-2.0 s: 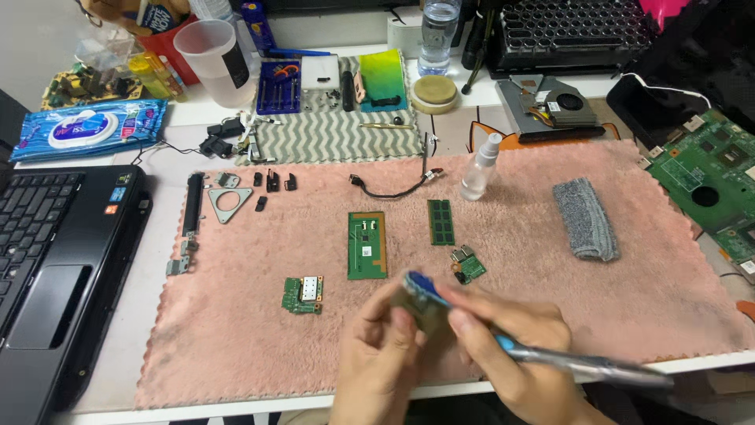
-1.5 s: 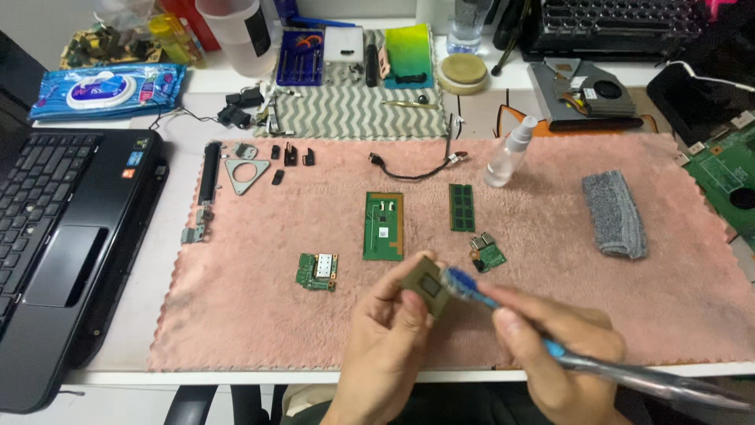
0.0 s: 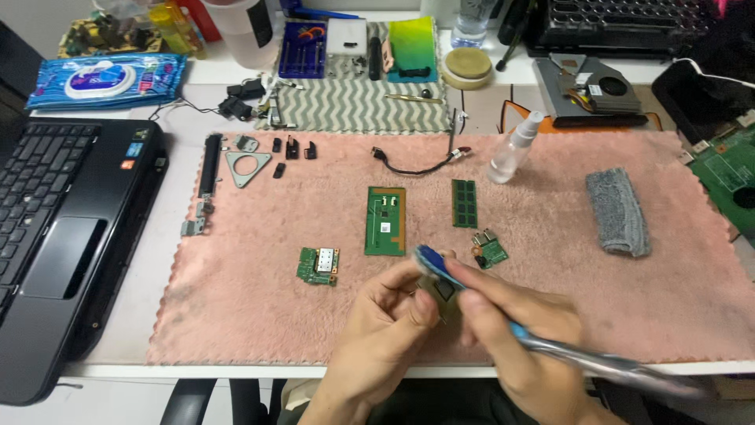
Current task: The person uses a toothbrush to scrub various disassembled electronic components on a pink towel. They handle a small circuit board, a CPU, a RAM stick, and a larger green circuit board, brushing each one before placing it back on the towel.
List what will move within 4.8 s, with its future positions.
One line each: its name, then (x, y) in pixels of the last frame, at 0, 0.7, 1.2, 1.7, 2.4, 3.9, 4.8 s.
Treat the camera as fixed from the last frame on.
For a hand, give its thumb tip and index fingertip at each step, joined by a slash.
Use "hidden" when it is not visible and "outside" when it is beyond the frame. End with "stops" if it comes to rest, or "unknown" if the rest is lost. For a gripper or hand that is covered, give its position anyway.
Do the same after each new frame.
blue and silver toothbrush: (549, 347) (527, 345) (530, 365) (560, 354) (563, 350) (557, 371) (574, 375)
square CPU chip: (440, 290) (430, 285) (389, 255) (396, 258) (456, 301) (435, 290) (430, 285)
left hand: (430, 299)/(450, 265) (420, 290)/(431, 250) (384, 268)/(398, 231) (388, 277)/(389, 232) (455, 312)/(451, 279) (426, 303)/(436, 263) (428, 303)/(434, 261)
right hand: (470, 297)/(450, 264) (459, 303)/(439, 268) (460, 327)/(439, 292) (485, 306)/(457, 279) (486, 315)/(462, 280) (479, 337)/(455, 303) (492, 338)/(469, 305)

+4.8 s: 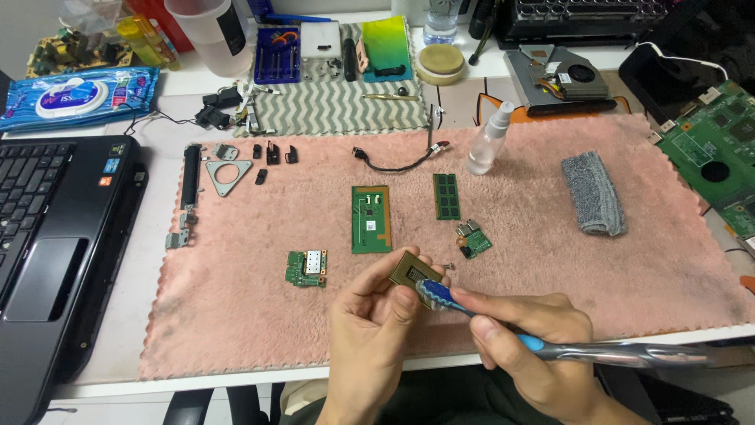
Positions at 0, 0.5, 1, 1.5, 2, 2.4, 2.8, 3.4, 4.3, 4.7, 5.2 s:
blue and silver toothbrush: (557, 351) (541, 340) (551, 355) (554, 333) (558, 322) (571, 335) (561, 365) (556, 337) (546, 321) (553, 343) (551, 352)
square CPU chip: (415, 276) (436, 291) (408, 273) (414, 279) (408, 274) (408, 280) (410, 273) (419, 280) (423, 285) (427, 293) (437, 285)
left hand: (413, 294)/(418, 253) (448, 310)/(437, 267) (403, 290)/(404, 250) (408, 296)/(409, 251) (401, 291)/(407, 249) (399, 299)/(402, 252) (401, 294)/(407, 250) (413, 296)/(413, 253) (419, 303)/(418, 259) (424, 308)/(424, 264) (430, 308)/(427, 263)
right hand: (479, 322)/(454, 293) (466, 311)/(445, 279) (476, 324)/(454, 293) (480, 305)/(463, 279) (480, 294)/(463, 271) (486, 300)/(466, 273) (475, 325)/(455, 294) (475, 304)/(455, 278) (473, 293)/(452, 268) (470, 302)/(450, 276) (471, 314)/(445, 287)

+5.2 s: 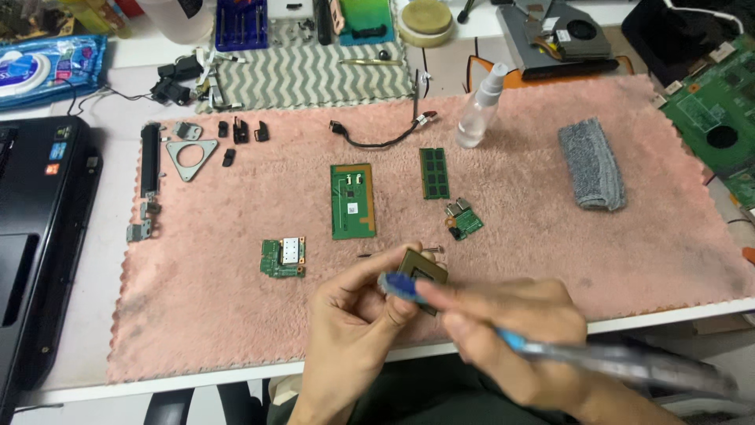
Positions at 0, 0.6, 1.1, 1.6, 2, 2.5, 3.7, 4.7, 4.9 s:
blue and silver toothbrush: (546, 351) (542, 298) (543, 324) (542, 333) (534, 324) (531, 335) (468, 290) (454, 286) (471, 289)
square CPU chip: (421, 277) (415, 286) (409, 291) (398, 282) (392, 277) (374, 273) (396, 255) (355, 267) (307, 255)
left hand: (414, 304)/(411, 253) (409, 308)/(405, 263) (403, 304)/(404, 256) (394, 300)/(391, 249) (385, 306)/(382, 252) (366, 302)/(372, 249) (368, 263)/(390, 233) (329, 274)/(346, 247) (284, 265)/(296, 236)
right hand: (458, 310)/(430, 280) (462, 293)/(427, 266) (455, 290)/(425, 264) (454, 297)/(427, 268) (460, 309)/(430, 279) (457, 314)/(431, 286) (433, 272)/(422, 237) (397, 266)/(379, 243) (413, 268)/(396, 245)

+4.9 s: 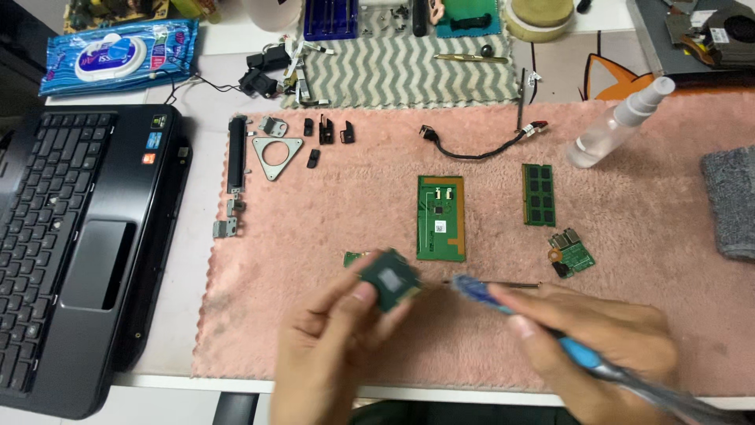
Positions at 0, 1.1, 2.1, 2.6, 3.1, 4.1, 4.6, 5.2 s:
blue and silver toothbrush: (596, 362) (681, 340) outside outside (698, 401) outside outside (687, 410)
square CPU chip: (389, 280) (373, 230) (365, 232) stops
small green circuit board with metal ports: (569, 253) (569, 253) (569, 253) (586, 270) (556, 284) (554, 319) (561, 331) (565, 342)
left hand: (367, 291)/(377, 255) (346, 246)/(373, 200) (561, 279)/(541, 223) (599, 295)/(601, 260) (574, 304)/(572, 266) (557, 362)/(547, 289) (561, 379)/(552, 308) (574, 396)/(560, 314)
right hand: (517, 319)/(497, 290) (620, 297)/(600, 259) (679, 273)/(666, 236) (678, 277)/(662, 236) (621, 343)/(614, 308) (616, 366)/(595, 397) (609, 372)/(593, 405) (613, 346)/(601, 403)

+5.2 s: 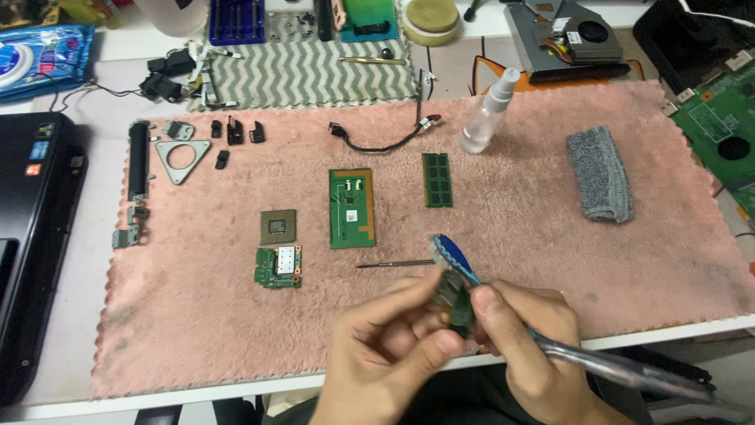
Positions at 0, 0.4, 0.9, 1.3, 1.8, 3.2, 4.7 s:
blue and silver toothbrush: (545, 344) (550, 363) (547, 364) (528, 363) (543, 372) (570, 335) (558, 375)
small green circuit board with metal ports: (454, 302) (443, 292) (438, 284) (445, 294) (426, 298) (429, 306) (444, 349)
left hand: (455, 346)/(445, 276) (443, 333)/(442, 265) (441, 320)/(444, 263) (452, 325)/(454, 275) (426, 337)/(431, 273) (406, 334)/(434, 265) (458, 399)/(446, 325)
right hand: (487, 299)/(487, 353) (503, 320)/(496, 373) (484, 313)/(484, 370) (474, 323)/(462, 325) (480, 339)/(480, 376) (523, 280)/(524, 250) (494, 348)/(482, 313)

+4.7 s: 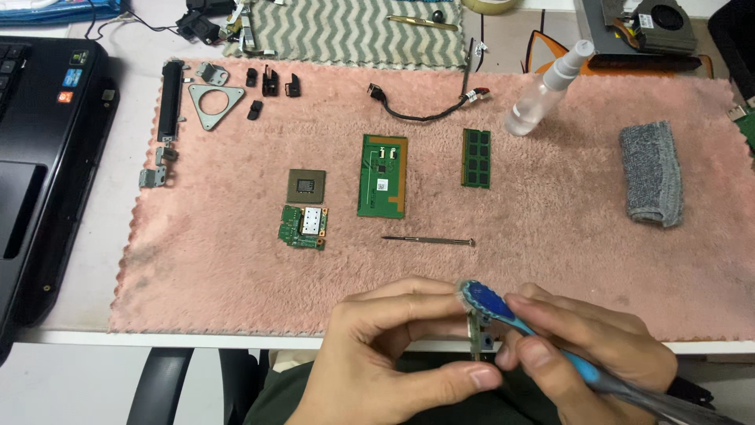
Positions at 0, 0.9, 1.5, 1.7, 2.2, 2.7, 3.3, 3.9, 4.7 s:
blue and silver toothbrush: (590, 373) (593, 366) (595, 375) (582, 364) (587, 369) (581, 353) (566, 356) (548, 355) (532, 355)
small green circuit board with metal ports: (478, 329) (467, 327) (448, 308) (443, 302) (417, 277) (462, 288) (464, 285) (461, 277) (441, 260)
left hand: (487, 381)/(481, 305) (481, 369)/(473, 301) (468, 342)/(453, 286) (464, 329)/(448, 279) (448, 279)/(437, 263) (430, 269)/(480, 244) (429, 264)/(494, 264) (433, 271)/(478, 250) (405, 252)/(451, 235)
right hand: (522, 336)/(513, 300) (523, 333)/(500, 298) (516, 337)/(496, 307) (510, 333)/(488, 302) (513, 330)/(503, 293) (522, 305)/(514, 275) (508, 306)/(502, 272) (498, 310)/(489, 272) (492, 302)/(490, 276)

